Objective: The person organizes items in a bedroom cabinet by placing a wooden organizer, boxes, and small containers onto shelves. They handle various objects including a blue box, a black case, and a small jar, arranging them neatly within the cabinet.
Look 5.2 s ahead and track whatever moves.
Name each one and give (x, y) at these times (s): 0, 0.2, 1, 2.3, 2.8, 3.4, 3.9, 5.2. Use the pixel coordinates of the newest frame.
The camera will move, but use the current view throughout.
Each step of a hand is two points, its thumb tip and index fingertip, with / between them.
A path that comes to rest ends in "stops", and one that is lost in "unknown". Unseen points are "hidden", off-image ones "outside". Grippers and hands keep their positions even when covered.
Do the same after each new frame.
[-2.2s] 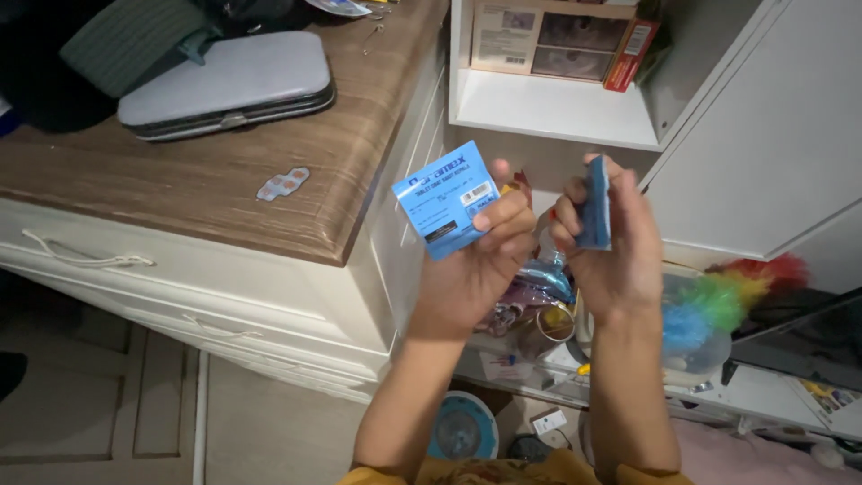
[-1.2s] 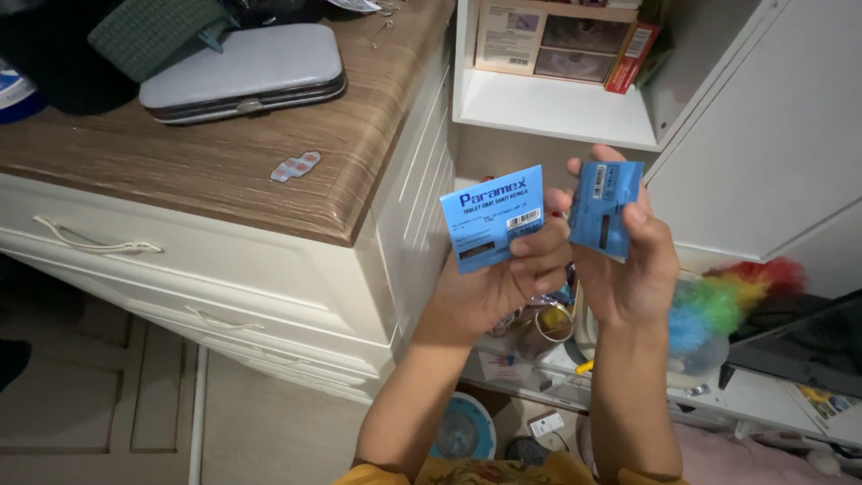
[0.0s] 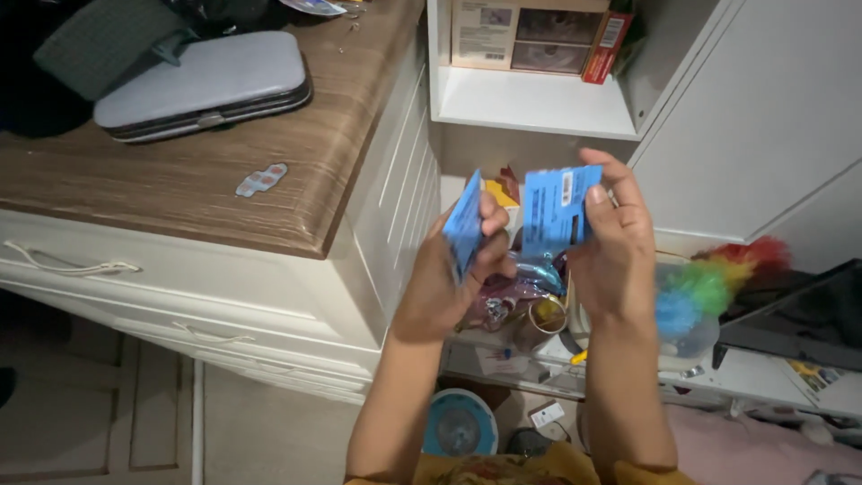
blue Paramex medicine packet: (465, 225) (447, 249) (479, 277) (498, 198) (497, 228) (218, 449) outside outside
blue Paramex medicine packet: (559, 209) (567, 175) (585, 189) (510, 187) (502, 222) (212, 446) outside outside
left hand: (464, 209)/(490, 213) (461, 202)/(481, 224) (500, 211)/(532, 215) (488, 211)/(462, 179) (469, 261)/(452, 245) outside/(147, 484) outside outside
right hand: (600, 198)/(595, 161) (610, 193)/(620, 170) (623, 228)/(641, 216) (527, 251)/(536, 221) (525, 229)/(558, 204) (276, 403)/(256, 383) outside outside

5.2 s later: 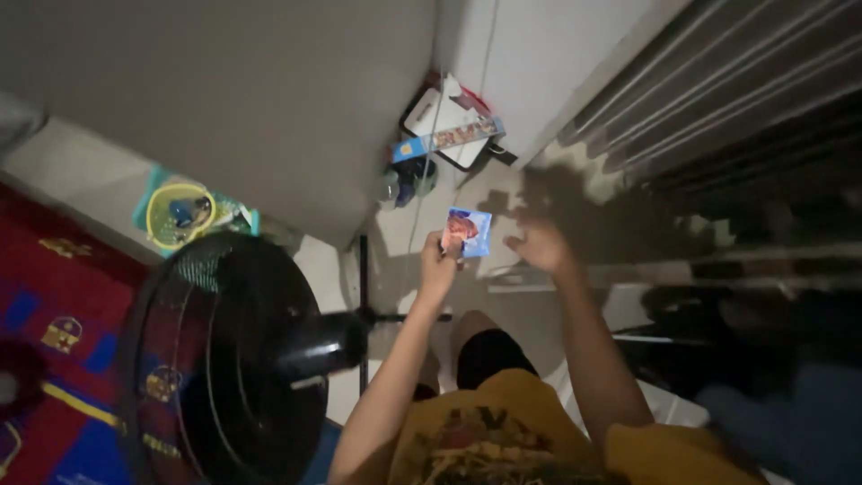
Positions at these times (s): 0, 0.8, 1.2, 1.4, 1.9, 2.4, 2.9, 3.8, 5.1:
blue Paramex medicine packet: (467, 233) (424, 161) (413, 145) (413, 143) (410, 132) (432, 178) hidden hidden hidden
blue Paramex medicine packet: (470, 230) (426, 159) (415, 144) (415, 142) (412, 130) (434, 177) hidden hidden hidden
long colorful blue-ended package: (448, 139) (448, 139) (448, 139) (448, 139) (461, 135) (450, 113) (444, 96) (453, 134) (453, 134)
left hand: (457, 238)/(455, 238) (420, 162)/(416, 173) (413, 148)/(408, 153) (414, 146)/(408, 151) (408, 138)/(404, 144) (430, 176)/(423, 184) (443, 165)/(442, 157) (464, 153)/(456, 147) outside
right hand: (506, 239)/(512, 216) (467, 167)/(469, 152) (476, 156)/(478, 142) (475, 156)/(478, 147) (483, 132)/(499, 135) (473, 100)/(474, 118) (463, 78)/(462, 96) (489, 132)/(516, 130) (161, 388)/(151, 363)

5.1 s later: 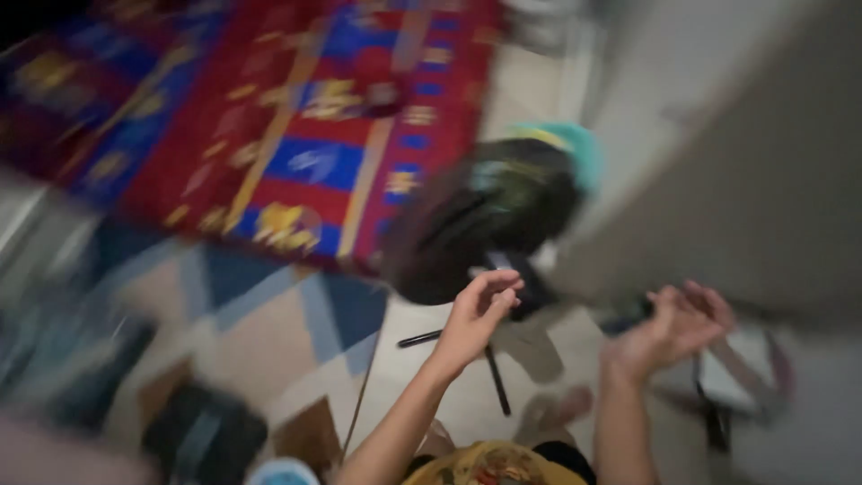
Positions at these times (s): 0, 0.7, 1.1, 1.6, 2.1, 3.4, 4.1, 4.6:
left hand: (508, 299)/(513, 283) (272, 284)/(277, 267) (64, 418)/(57, 406) outside outside outside outside outside
right hand: (670, 300)/(705, 304) (309, 198)/(309, 190) (105, 325)/(98, 313) outside outside outside outside outside

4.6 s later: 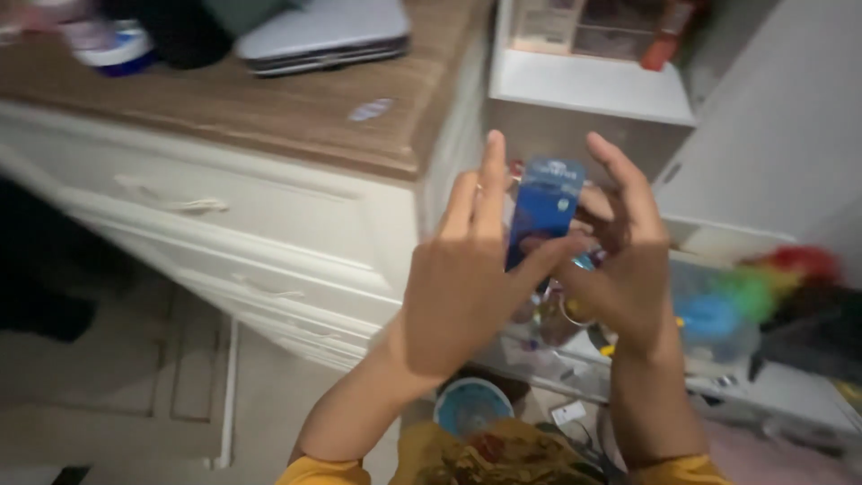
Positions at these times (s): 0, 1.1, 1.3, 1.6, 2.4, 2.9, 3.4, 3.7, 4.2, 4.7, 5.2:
tall dark blue box: (544, 216) (644, 276) (654, 288) (676, 309) (687, 299) (692, 248) (688, 67) (708, 50) (723, 49) (718, 48) (703, 54)
rainbow feather duster: (734, 292) (745, 298) (744, 297) (755, 280) (727, 293) (735, 289) (747, 287) stops
left hand: (584, 248)/(499, 136) (655, 281)/(646, 252) (666, 297)/(658, 269) (680, 316)/(687, 293) (698, 303)/(690, 275) (697, 257)/(693, 223) (693, 77)/(668, 32) (710, 31)/(703, 22) (726, 67)/(698, 38) (710, 83)/(698, 24) (698, 71)/(697, 23)
right hand: (534, 245)/(591, 144) (650, 326)/(660, 316) (664, 338)/(673, 333) (693, 348)/(712, 341) (681, 337)/(686, 334) (650, 317)/(671, 313) (677, 278)/(702, 264) (707, 207)/(719, 189) (703, 207)/(704, 195) (695, 215)/(693, 205) (694, 220)/(691, 209)

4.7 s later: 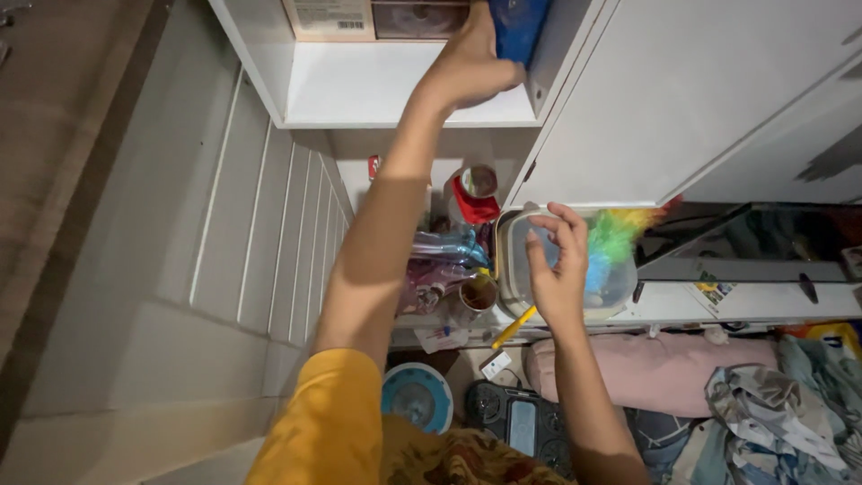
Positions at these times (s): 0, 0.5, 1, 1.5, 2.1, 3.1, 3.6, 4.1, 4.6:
tall dark blue box: (519, 30) (506, 36) (445, 38) (330, 29) (303, 22) stops
black bottle: hidden hidden hidden hidden hidden hidden outside outside (344, 90)
blue jar with white lid: hidden hidden hidden hidden hidden outside hidden outside (364, 278)
small pale pink jar: hidden hidden hidden hidden hidden hidden hidden outside (362, 247)
left hand: (518, 79)/outside (505, 58)/outside (441, 74)/(416, 9) (376, 193)/(320, 126) (285, 412)/(227, 314) unknown
right hand: (533, 236)/(529, 223) (533, 241)/(528, 229) (512, 224)/(504, 217) (324, 64)/(354, 36) (222, 24)/outside unknown

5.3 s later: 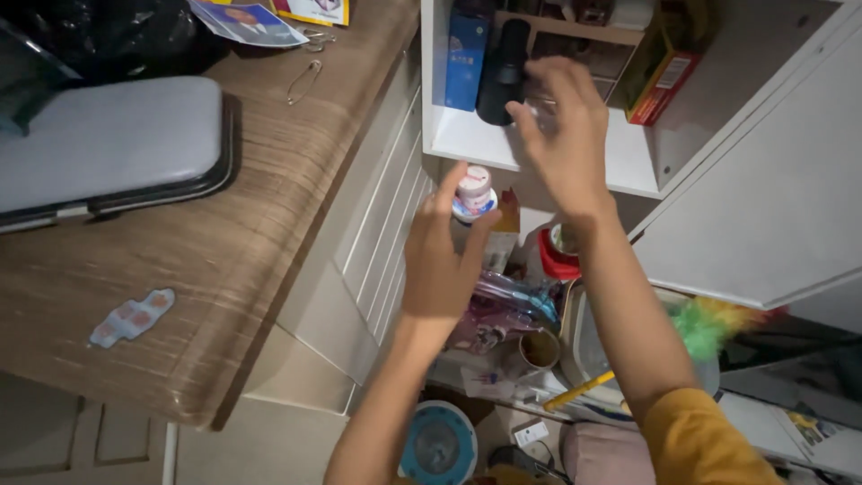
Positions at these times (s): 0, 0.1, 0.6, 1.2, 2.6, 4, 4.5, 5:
blue jar with white lid: (474, 206) (474, 203) (480, 136) (453, 119) stops
small pale pink jar: (474, 185) (474, 182) (522, 126) (469, 101) hidden (451, 100) stops
flat gray case with black trim: (105, 148) (105, 148) (105, 148) (105, 148) (188, 145) (632, 151) (628, 156) hidden
left hand: (494, 218)/(464, 167) (496, 208)/(468, 160) (499, 152)/(471, 124) (485, 168)/(469, 142) (109, 471)/(81, 345) (594, 186)/(602, 157) (591, 227)/(593, 185) outside
right hand: (513, 98)/(526, 67) (504, 118)/(506, 93) (511, 139)/(526, 111) (462, 116)/(468, 94) (179, 179)/(189, 79) (633, 195)/(646, 167) (633, 200)/(633, 183) (250, 237)/(229, 220)

